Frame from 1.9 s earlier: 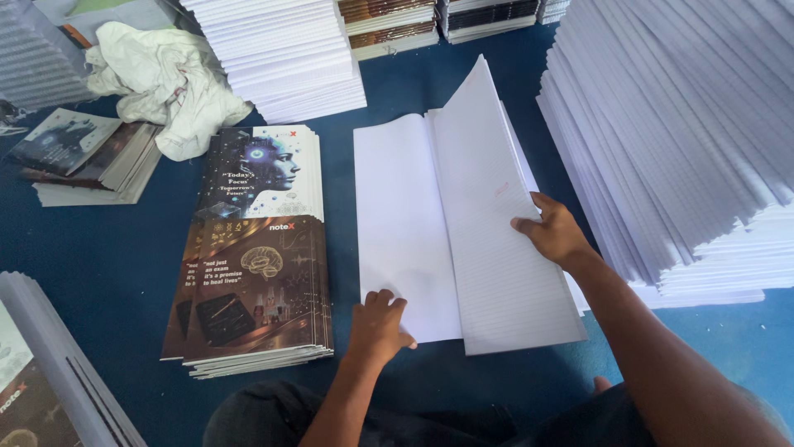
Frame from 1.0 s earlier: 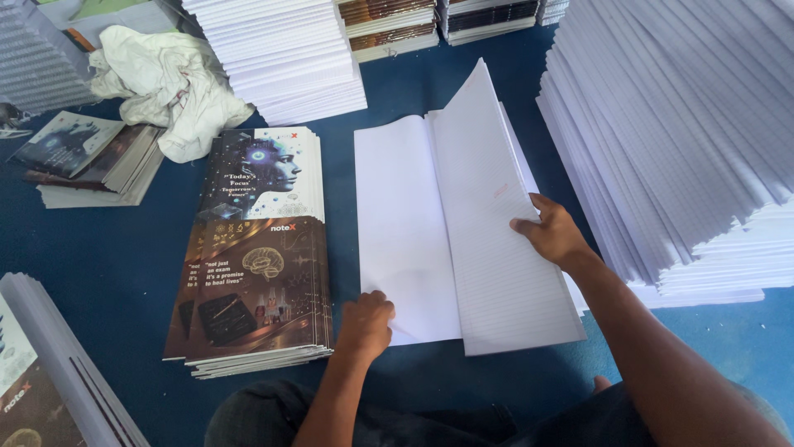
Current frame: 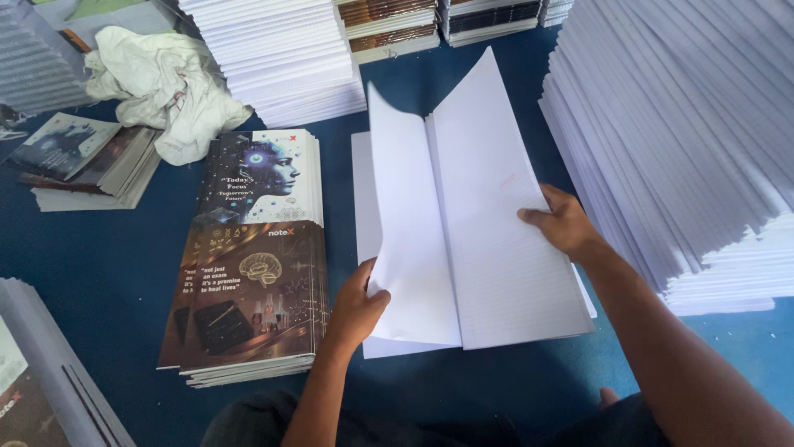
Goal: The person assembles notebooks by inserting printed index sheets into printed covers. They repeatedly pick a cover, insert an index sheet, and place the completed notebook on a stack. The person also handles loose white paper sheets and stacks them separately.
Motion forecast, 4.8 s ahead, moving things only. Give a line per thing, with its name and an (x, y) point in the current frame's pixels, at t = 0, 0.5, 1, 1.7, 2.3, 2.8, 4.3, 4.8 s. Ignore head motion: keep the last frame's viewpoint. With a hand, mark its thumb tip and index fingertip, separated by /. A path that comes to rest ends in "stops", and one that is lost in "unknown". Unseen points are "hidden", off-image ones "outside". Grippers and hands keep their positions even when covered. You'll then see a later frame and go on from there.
printed index sheet: (416, 223) (454, 213) (494, 225) (479, 200) (475, 201) (474, 201) (463, 209) (473, 207)
left hand: (385, 291)/(381, 257) (429, 247)/(437, 246) (459, 245)/(449, 231) (409, 194)/(429, 195) (413, 203)/(422, 194) (406, 194)/(421, 190) (424, 209)/(431, 210) (431, 206)/(441, 206)
right hand: (521, 212)/(528, 194) (514, 215)/(520, 199) (520, 217)/(525, 212) (514, 208)/(508, 196) (506, 220)/(502, 194) (507, 217)/(506, 194) (490, 216)/(487, 207) (523, 208)/(497, 183)

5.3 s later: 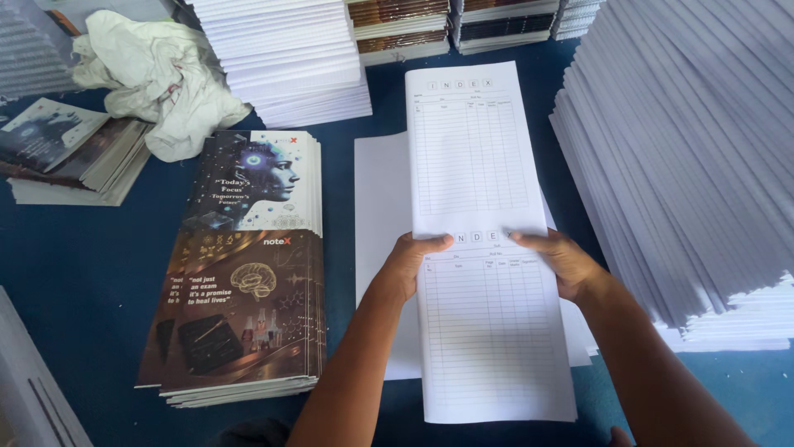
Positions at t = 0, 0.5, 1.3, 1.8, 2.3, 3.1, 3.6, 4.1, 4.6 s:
printed index sheet: (484, 242) (488, 243) (482, 265) (483, 260) (481, 261) (478, 261) (480, 262) (505, 240) (503, 239)
printed noteX notebook cover: (246, 248) (246, 248) (246, 248) (246, 248) (243, 252) (280, 249) (340, 247) (380, 249) (391, 245)
left hand: (451, 239)/(452, 235) (442, 246)/(448, 250) (439, 280)/(440, 281) (385, 267)/(387, 271) (324, 287)/(267, 262) (345, 278)/(333, 283) (392, 274)/(386, 276) (431, 274)/(427, 276) (443, 262)/(440, 265)
right hand: (510, 232)/(503, 231) (506, 236)/(514, 221) (502, 274)/(507, 276) (505, 269)/(511, 255) (501, 271)/(507, 257) (498, 271)/(503, 257) (498, 270)/(504, 256) (530, 246)/(538, 231) (523, 245)/(527, 230)

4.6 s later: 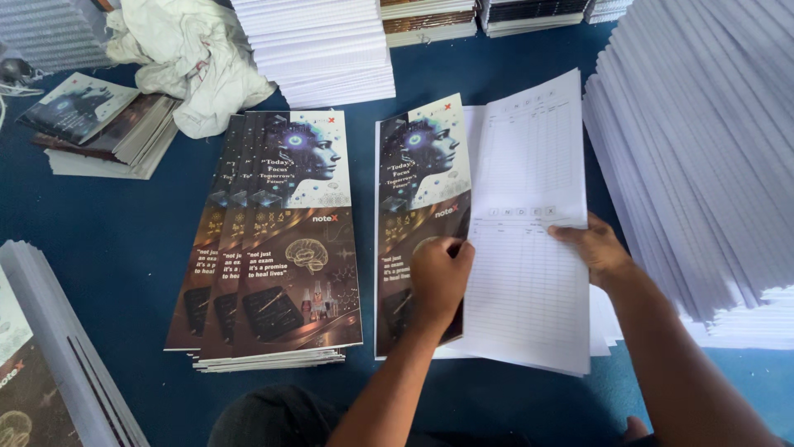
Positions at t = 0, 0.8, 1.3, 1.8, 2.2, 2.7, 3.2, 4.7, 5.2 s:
printed noteX notebook cover: (422, 221) (473, 228) (476, 218) (480, 224) (481, 222) (485, 219) (489, 219) (478, 227) (482, 226)
left hand: (469, 243)/(465, 246) (489, 243)/(494, 248) (415, 244)/(413, 223) (418, 247)/(417, 225) (418, 245)/(417, 225) (422, 247)/(421, 225) (443, 248)/(429, 220) (441, 254)/(420, 230) (442, 248)/(443, 243)
right hand: (550, 230)/(554, 215) (523, 240)/(517, 228) (526, 231)/(518, 223) (521, 242)/(517, 220) (522, 241)/(517, 221) (517, 240)/(513, 224) (524, 237)/(518, 229) (538, 231)/(526, 250) (519, 260)/(515, 265)

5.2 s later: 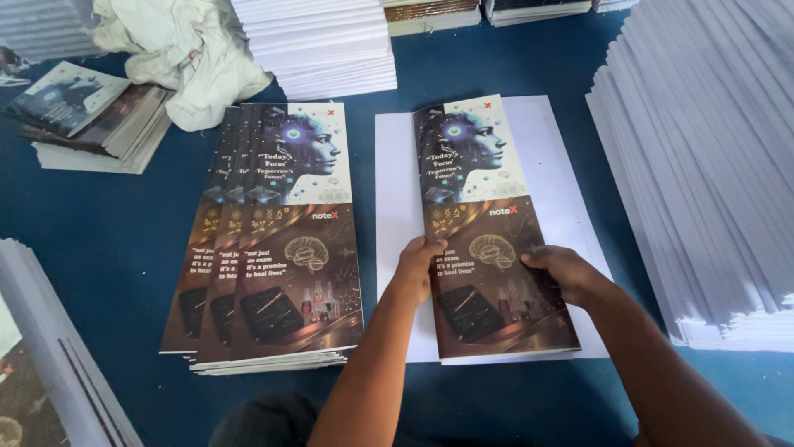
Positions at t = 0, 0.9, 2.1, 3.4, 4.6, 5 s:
printed noteX notebook cover: (486, 220) (449, 201) (18, 271) outside outside outside
left hand: (446, 243)/(446, 237) (414, 261)/(404, 222) outside outside outside outside
right hand: (524, 255)/(519, 259) (489, 234)/(490, 239) (99, 289)/(106, 285) outside/(43, 410) (88, 437)/(107, 379) (94, 428)/(131, 366)

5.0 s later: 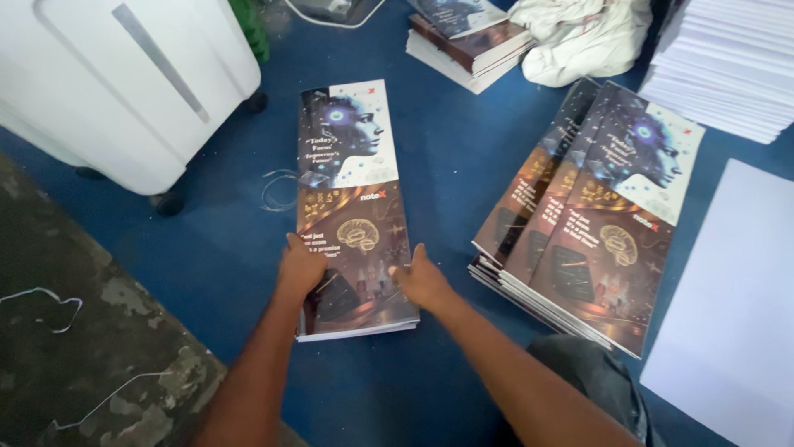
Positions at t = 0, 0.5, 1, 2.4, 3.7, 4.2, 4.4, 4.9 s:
left hand: (322, 255)/(292, 234) (434, 213)/(427, 176) (639, 247)/(652, 210) (730, 379)/(728, 350) (744, 370)/(743, 350) (771, 388)/(765, 356) outside/(789, 370) outside
right hand: (392, 269)/(422, 242) (490, 214)/(503, 195) (700, 265)/(710, 231) outside unknown

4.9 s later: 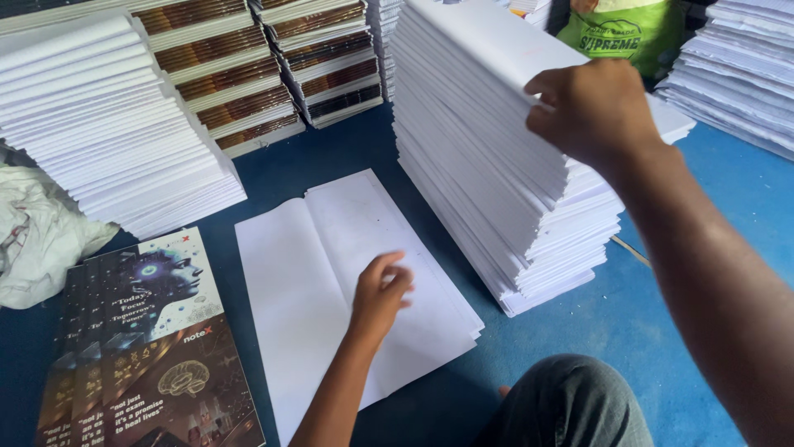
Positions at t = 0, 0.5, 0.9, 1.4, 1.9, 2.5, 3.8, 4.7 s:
folded bundle of ruled paper: (540, 60) (533, 81) (515, 92) (524, 102) (496, 125) (440, 159) (389, 256) (390, 266)
left hand: (410, 272)/(406, 255) (465, 108)/(510, 119) (500, 120)/(514, 127) (493, 146)/(491, 125) (437, 184)/(442, 169) (392, 245)/(395, 219) (306, 390)/(266, 386) (324, 397)/(277, 370)
right hand: (540, 110)/(532, 88) (484, 130)/(491, 123) (547, 109)/(556, 103) (564, 110)/(606, 125) (538, 109)/(573, 142) (458, 165)/(465, 151) (397, 269)/(402, 246) (398, 278)/(404, 255)

